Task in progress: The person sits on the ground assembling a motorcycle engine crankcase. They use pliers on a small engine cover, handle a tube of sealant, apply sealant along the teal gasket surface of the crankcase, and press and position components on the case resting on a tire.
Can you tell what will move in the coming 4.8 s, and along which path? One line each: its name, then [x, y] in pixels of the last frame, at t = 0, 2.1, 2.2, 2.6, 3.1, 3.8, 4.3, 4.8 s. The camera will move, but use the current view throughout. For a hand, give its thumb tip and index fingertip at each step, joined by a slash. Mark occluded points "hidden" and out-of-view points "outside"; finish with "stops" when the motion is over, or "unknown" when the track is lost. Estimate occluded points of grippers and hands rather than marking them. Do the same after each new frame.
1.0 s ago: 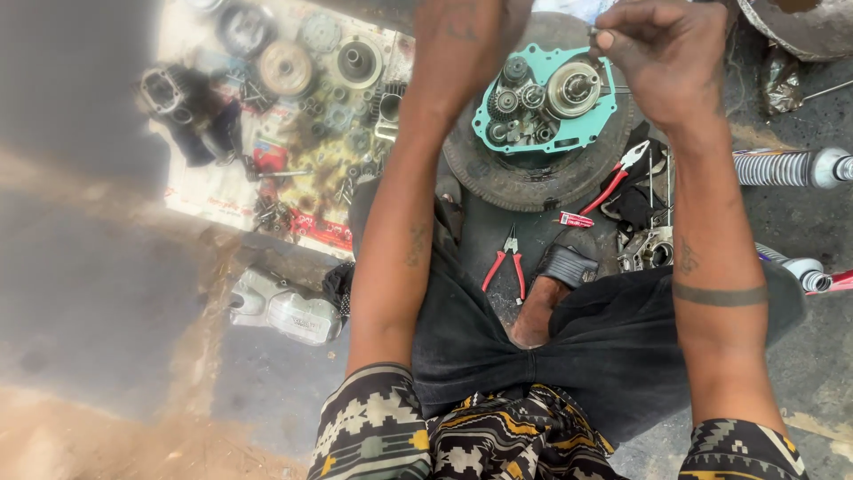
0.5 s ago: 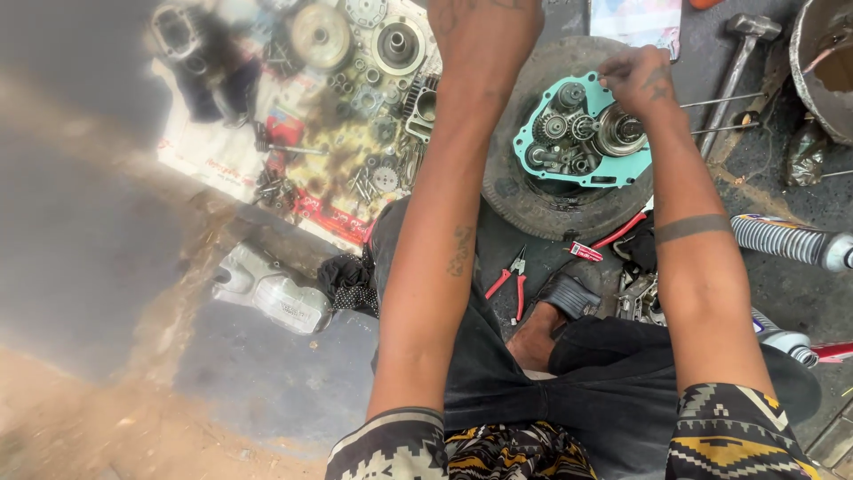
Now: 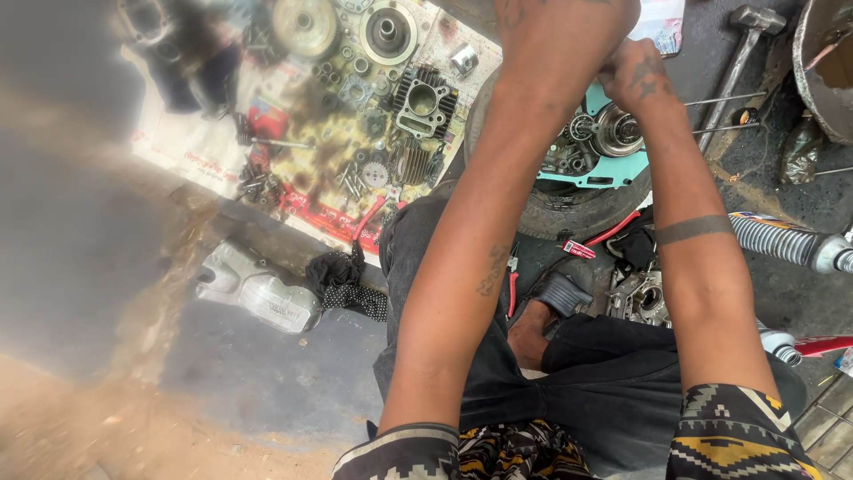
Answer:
red-handled combination pliers: [618, 229] [618, 229] [618, 229] [618, 229] [618, 229] [618, 229] [618, 229] [638, 247]
right hand: [603, 75]/[597, 66] [561, 34]/[567, 23] [561, 44]/[568, 31] [554, 105]/[551, 86] [552, 121]/[546, 105] [558, 118]/[565, 100] [596, 271]/[599, 274] [605, 249]/[620, 261]

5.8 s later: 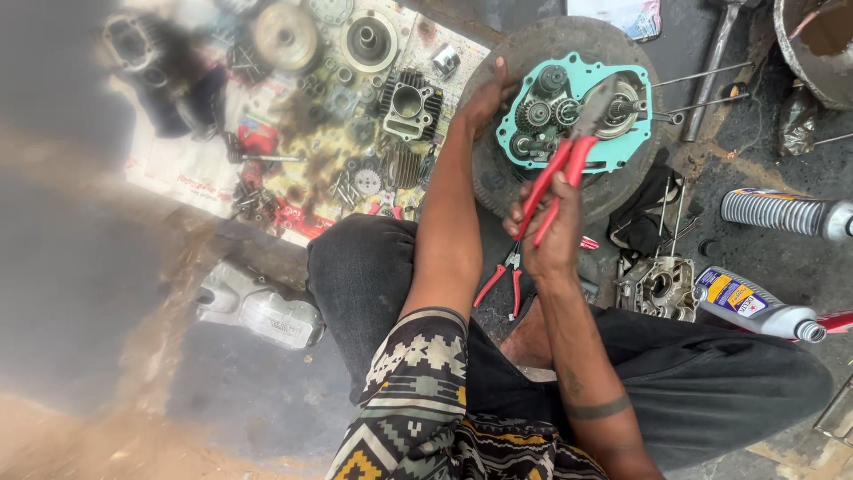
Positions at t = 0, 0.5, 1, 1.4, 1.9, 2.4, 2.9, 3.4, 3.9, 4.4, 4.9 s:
red-handled combination pliers: [573, 153] [503, 124] [518, 112] [509, 118] [514, 112] [535, 127] [736, 275] [718, 260] [740, 248] [725, 240] [715, 233]
left hand: [500, 56]/[517, 75] [486, 55]/[522, 80] [487, 52]/[523, 79] [487, 58]/[515, 83] [488, 56]/[519, 82] [492, 56]/[513, 82] [609, 104]/[603, 94] [581, 183]/[578, 160] [579, 181]/[577, 154] [581, 181]/[578, 153] [583, 183]/[575, 159]
right hand: [565, 177]/[545, 174] [513, 128]/[497, 129] [509, 134]/[503, 126] [509, 131]/[495, 137] [506, 133]/[496, 138] [514, 150]/[500, 151] [623, 237]/[617, 224] [607, 223]/[622, 202] [610, 220]/[628, 199] [606, 221]/[626, 201] [604, 218]/[622, 199]

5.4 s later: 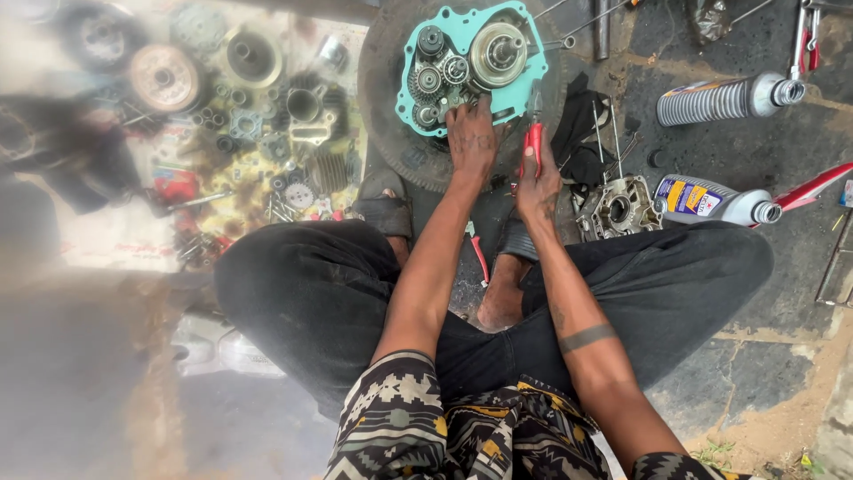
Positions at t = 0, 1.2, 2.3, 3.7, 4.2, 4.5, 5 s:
red-handled combination pliers: [533, 137] [521, 146] [520, 143] [644, 226] stops
red and white sealant tube: hidden hidden hidden [596, 167] [700, 252] [696, 233] [721, 194]
left hand: [501, 128]/[489, 108] [500, 130]/[486, 107] [499, 133]/[483, 112] [586, 156]/[589, 150] [661, 254]/[678, 226] [653, 244]/[656, 226] [682, 212]/[705, 168]
right hand: [538, 148]/[553, 125] [526, 168]/[541, 145] [530, 157]/[542, 135] [598, 177]/[592, 160] [682, 243]/[673, 220] [676, 236]/[667, 210] [666, 198]/[698, 147]

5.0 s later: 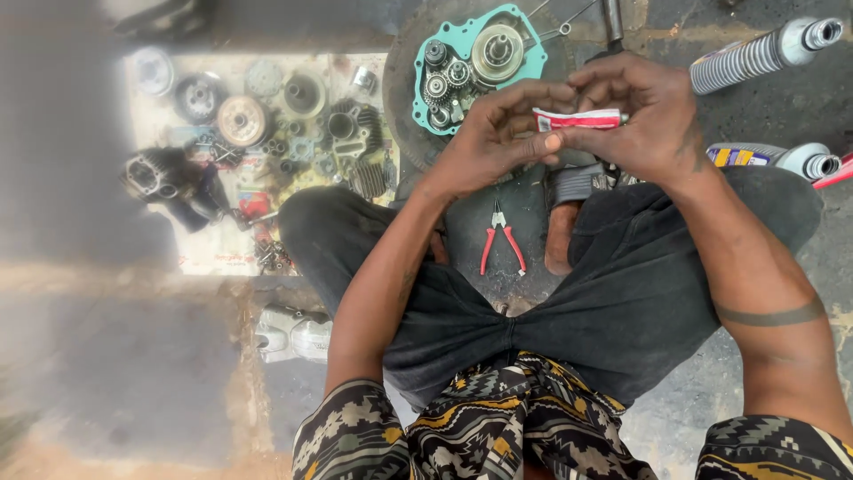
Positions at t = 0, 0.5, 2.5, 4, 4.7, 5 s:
red and white sealant tube: [580, 120] [492, 71] [456, 63] [495, 131] [509, 136] [518, 138]
left hand: [551, 144]/[566, 100] [481, 76]/[477, 69] [484, 55]/[483, 48] [519, 154]/[528, 133] [527, 151]/[530, 127] [530, 155]/[525, 131]
right hand: [559, 139]/[573, 85] [718, 90]/[715, 88] [662, 144]/[649, 136] [557, 116]/[554, 95] [542, 135]/[539, 119] [539, 122]/[552, 126]

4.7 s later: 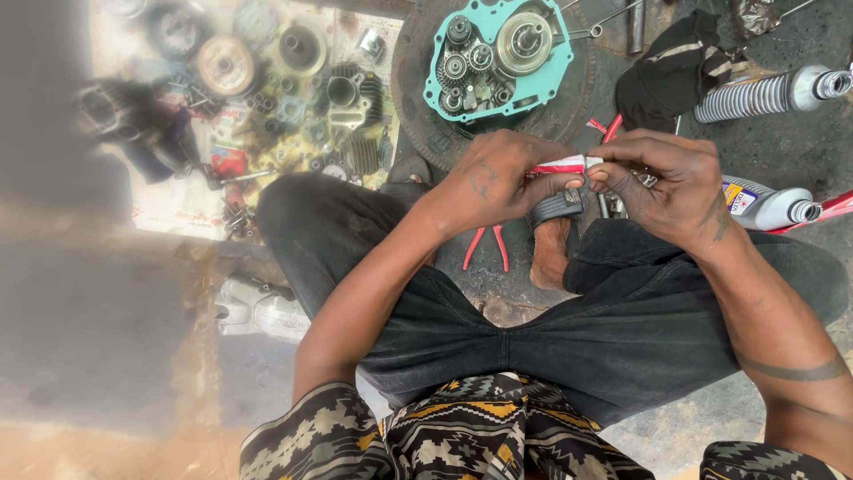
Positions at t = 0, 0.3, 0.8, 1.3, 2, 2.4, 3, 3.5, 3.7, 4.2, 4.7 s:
red and white sealant tube: [560, 165] [568, 169] [566, 167] [555, 185] [552, 183] [558, 193] [575, 160] [592, 130] [584, 135] [573, 172] [575, 177]
left hand: [582, 188]/[586, 161] [582, 191]/[579, 163] [584, 186]/[585, 157] [553, 196]/[565, 167] [569, 202]/[564, 193] [575, 218]/[568, 205] [567, 176]/[589, 144] [569, 170]/[555, 66] [568, 131]/[574, 89] [574, 151]/[574, 134] [588, 155]/[597, 134]
right hand: [594, 170]/[593, 153] [595, 157]/[603, 161] [594, 169]/[603, 164] [574, 179]/[585, 203] [573, 183]/[586, 174] [576, 203]/[594, 186] [579, 185]/[593, 155] [593, 169]/[625, 145] [580, 175]/[614, 154] [588, 161]/[598, 135] [593, 147]/[603, 130]

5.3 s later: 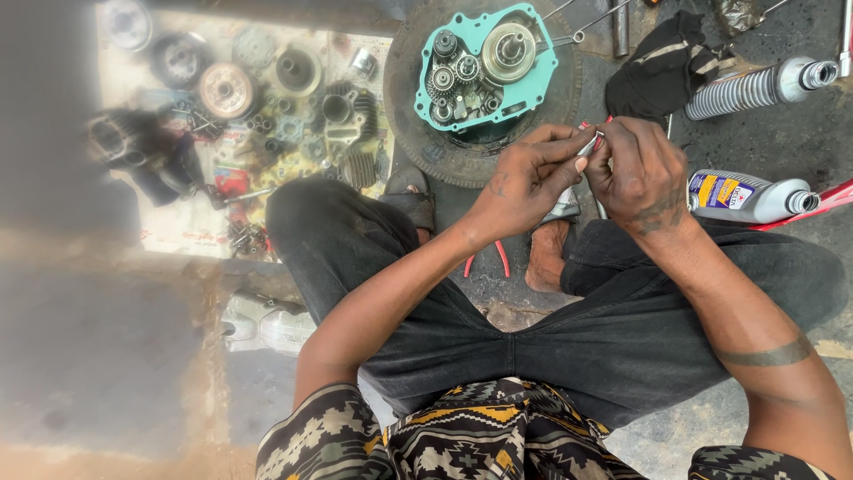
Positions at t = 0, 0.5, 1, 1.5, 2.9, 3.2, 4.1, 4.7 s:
red and white sealant tube: [578, 160] [564, 166] [563, 188] [566, 201] [514, 118] [534, 132] [574, 175] [575, 184]
left hand: [585, 162]/[599, 130] [572, 162]/[582, 146] [574, 189]/[573, 177] [577, 190]/[575, 189] [537, 136]/[545, 124] [549, 140]/[564, 122] [576, 192]/[591, 177] [580, 197]/[592, 197]
right hand: [596, 137]/[606, 125] [594, 165]/[592, 152] [583, 189]/[588, 179] [585, 201]/[594, 186] [604, 185]/[612, 173] [578, 197]/[579, 176] [602, 187]/[609, 150] [595, 201]/[593, 161]

